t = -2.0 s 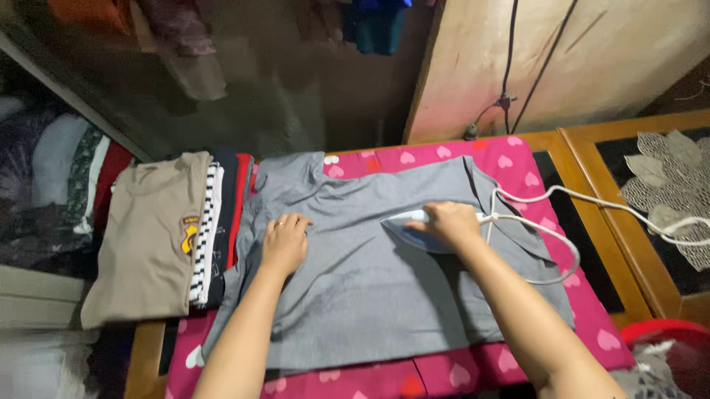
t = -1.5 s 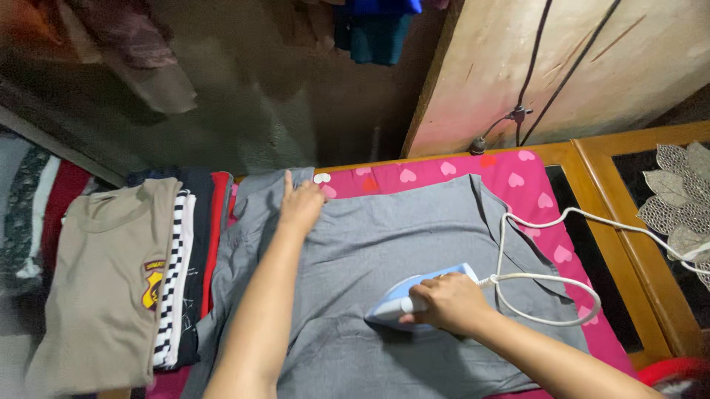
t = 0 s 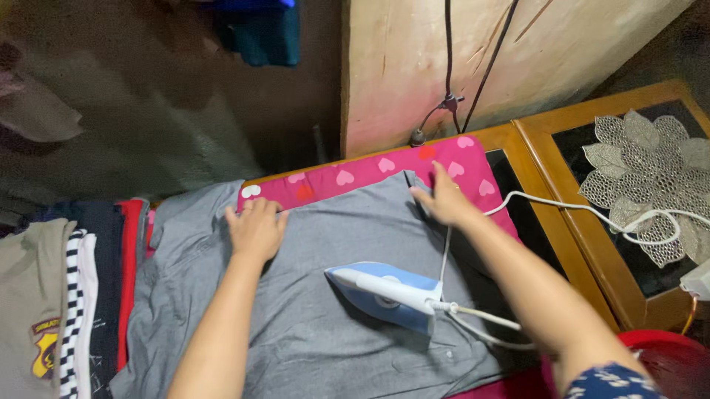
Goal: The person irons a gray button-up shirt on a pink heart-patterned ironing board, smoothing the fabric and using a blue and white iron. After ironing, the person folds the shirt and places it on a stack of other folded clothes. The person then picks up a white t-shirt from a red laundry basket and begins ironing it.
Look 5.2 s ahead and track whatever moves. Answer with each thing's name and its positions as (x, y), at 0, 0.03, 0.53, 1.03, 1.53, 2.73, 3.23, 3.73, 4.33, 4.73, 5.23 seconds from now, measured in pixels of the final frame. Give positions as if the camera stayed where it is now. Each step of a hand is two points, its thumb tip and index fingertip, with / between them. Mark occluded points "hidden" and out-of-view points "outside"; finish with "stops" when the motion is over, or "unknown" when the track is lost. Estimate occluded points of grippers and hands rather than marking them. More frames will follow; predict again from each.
blue and white iron: (388, 293) (388, 293) (388, 293) (376, 284) (394, 222) (454, 185) (421, 253) (327, 277) (285, 277) (285, 216) (364, 260)
gray button-up shirt: (316, 294) (318, 293) (314, 285) (308, 297) (324, 293) (324, 293) (324, 293) (326, 313) (322, 299) stops
left hand: (286, 213)/(277, 208) (284, 213)/(275, 208) (257, 208)/(250, 205) (243, 202)/(242, 201) (293, 240)/(289, 212) (293, 238)/(285, 209) (253, 247)/(249, 225) (146, 269)/(156, 256) (184, 251)/(185, 240) (205, 219)/(206, 216) (281, 251)/(277, 227)
right hand: (408, 194)/(431, 159) (409, 195)/(430, 162) (428, 168)/(438, 161) (377, 301)/(373, 275) (387, 222)/(401, 212) (437, 187)/(461, 174) (408, 269)/(436, 250) (307, 307)/(323, 272) (250, 297)/(273, 264) (252, 230)/(281, 206) (342, 276)/(368, 254)

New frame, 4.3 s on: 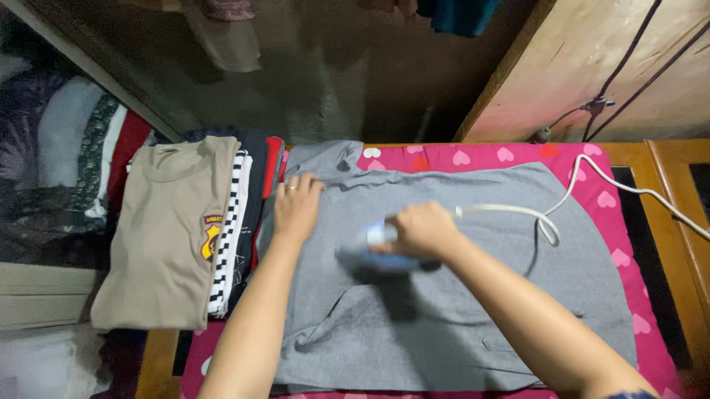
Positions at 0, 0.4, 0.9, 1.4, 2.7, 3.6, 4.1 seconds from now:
blue and white iron: (393, 244) (406, 188) (474, 249) (552, 267) (629, 209) stops
gray button-up shirt: (422, 283) (422, 283) (422, 283) (422, 283) (426, 283) (431, 319) (436, 312)
left hand: (315, 195)/(318, 186) (334, 172)/(335, 170) (397, 219)/(399, 196) (416, 236)/(408, 198) (363, 181)/(339, 151) (302, 246)/(286, 215) (304, 227)/(271, 204)
right hand: (375, 250)/(395, 228) (385, 192)/(414, 178) (460, 256)/(486, 244) (548, 277)/(574, 266) (521, 200)/(509, 178) (606, 305)/(592, 290) (566, 340)/(550, 310)

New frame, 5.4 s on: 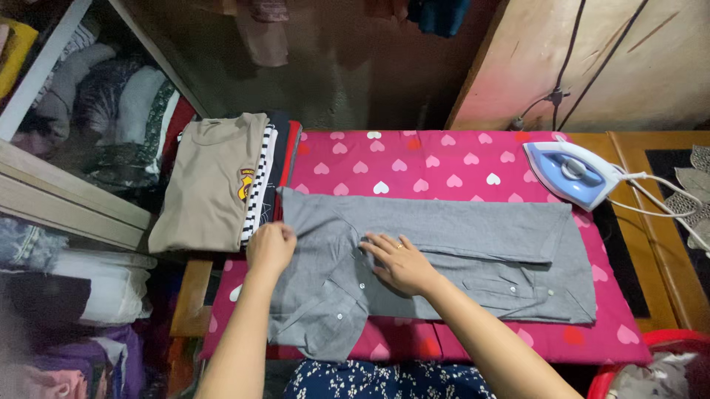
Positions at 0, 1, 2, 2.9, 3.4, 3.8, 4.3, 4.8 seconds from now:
blue and white iron: (572, 173) (572, 173) (516, 193) (391, 206) (365, 202) (514, 223) (398, 226) (511, 248)
gray button-up shirt: (422, 255) (407, 262) stops
left hand: (291, 237)/(289, 230) (380, 208)/(379, 193) (394, 224)/(374, 195) (303, 200)/(297, 198) (304, 199)/(304, 194) (359, 221)/(350, 195) (332, 211)/(331, 194) (407, 234)/(399, 207)
right hand: (376, 273)/(363, 245) (441, 229)/(455, 200) (498, 199)/(533, 191) (367, 209)/(389, 197) (342, 202)/(361, 189) (484, 213)/(513, 211) (369, 233)/(391, 217) (487, 250)/(512, 239)

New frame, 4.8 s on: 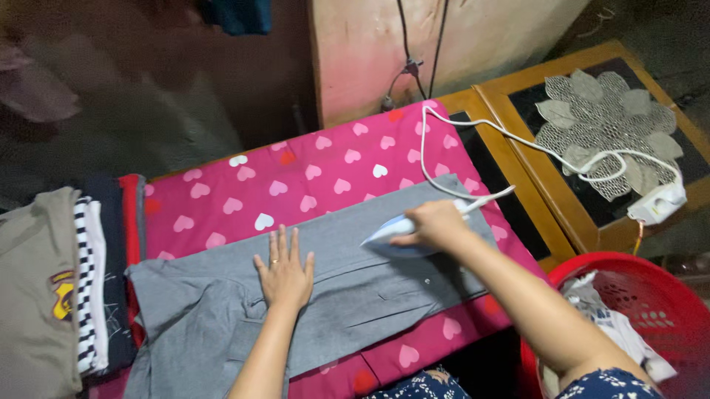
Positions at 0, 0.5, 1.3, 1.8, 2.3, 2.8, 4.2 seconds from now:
blue and white iron: (415, 232) (368, 242) (462, 200) (437, 190) (383, 237) (293, 242) (349, 231)
left hand: (311, 255)/(293, 228) (306, 255)/(295, 227) (305, 257)/(296, 229) (305, 257)/(295, 228) (289, 265)/(286, 237) (184, 263)/(182, 255) (239, 254)/(244, 241)
right hand: (392, 245)/(413, 222) (334, 257)/(360, 235) (439, 212)/(457, 191) (406, 196)/(431, 182) (358, 256)/(380, 229) (268, 256)/(293, 230) (326, 240)/(344, 220)

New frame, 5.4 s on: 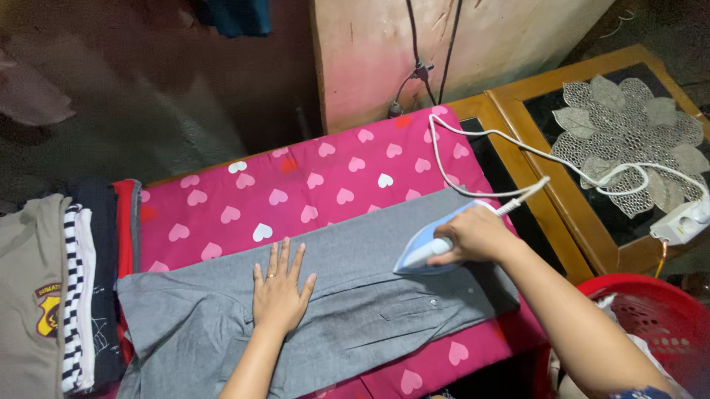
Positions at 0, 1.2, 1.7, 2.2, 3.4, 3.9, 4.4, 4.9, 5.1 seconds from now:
blue and white iron: (447, 241) (398, 162) (398, 162) (398, 162) (302, 245) (212, 289) (237, 334) (304, 273) (372, 267)
gray button-up shirt: (322, 299) (321, 315) (314, 333) (329, 308) (318, 316) stops
left hand: (314, 276)/(301, 244) outside outside (205, 276)/(199, 268) (212, 298)/(176, 277) (176, 309)/(164, 276) (173, 308)/(164, 276) (185, 302)/(168, 274) (196, 303)/(176, 275)
right hand: (429, 262)/(443, 237) (253, 378)/(251, 323) (348, 307)/(337, 288) (454, 222)/(453, 220) (297, 243)/(310, 222) (195, 286)/(198, 255) (228, 336)/(225, 303) (289, 261)/(296, 232) (352, 252)/(364, 225)

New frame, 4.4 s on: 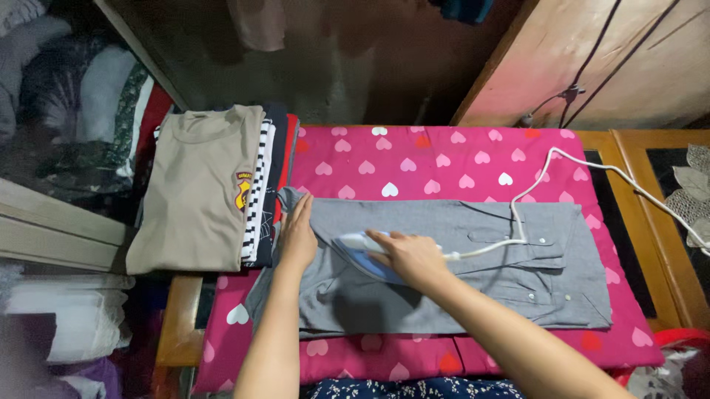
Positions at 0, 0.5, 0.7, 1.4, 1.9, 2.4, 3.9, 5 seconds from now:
blue and white iron: (379, 255) (430, 229) (487, 244) (508, 249) (465, 278) (404, 258) (517, 168) (517, 168)
gray button-up shirt: (433, 268) (433, 268) (433, 268) (433, 268) (433, 268) (433, 268) (433, 268) (407, 270)
left hand: (307, 225)/(309, 196) (311, 224)/(306, 197) (318, 229)/(310, 201) (416, 261)/(401, 227) (366, 281)/(360, 252) (363, 278)/(354, 250) (415, 242)/(398, 209) (407, 277)/(397, 244)
right hand: (369, 255)/(369, 230) (419, 217)/(430, 196) (474, 228)/(489, 209) (508, 232)/(523, 218) (452, 282)/(473, 270) (389, 251)/(411, 244) (518, 210)/(542, 183) (548, 264)/(561, 249)

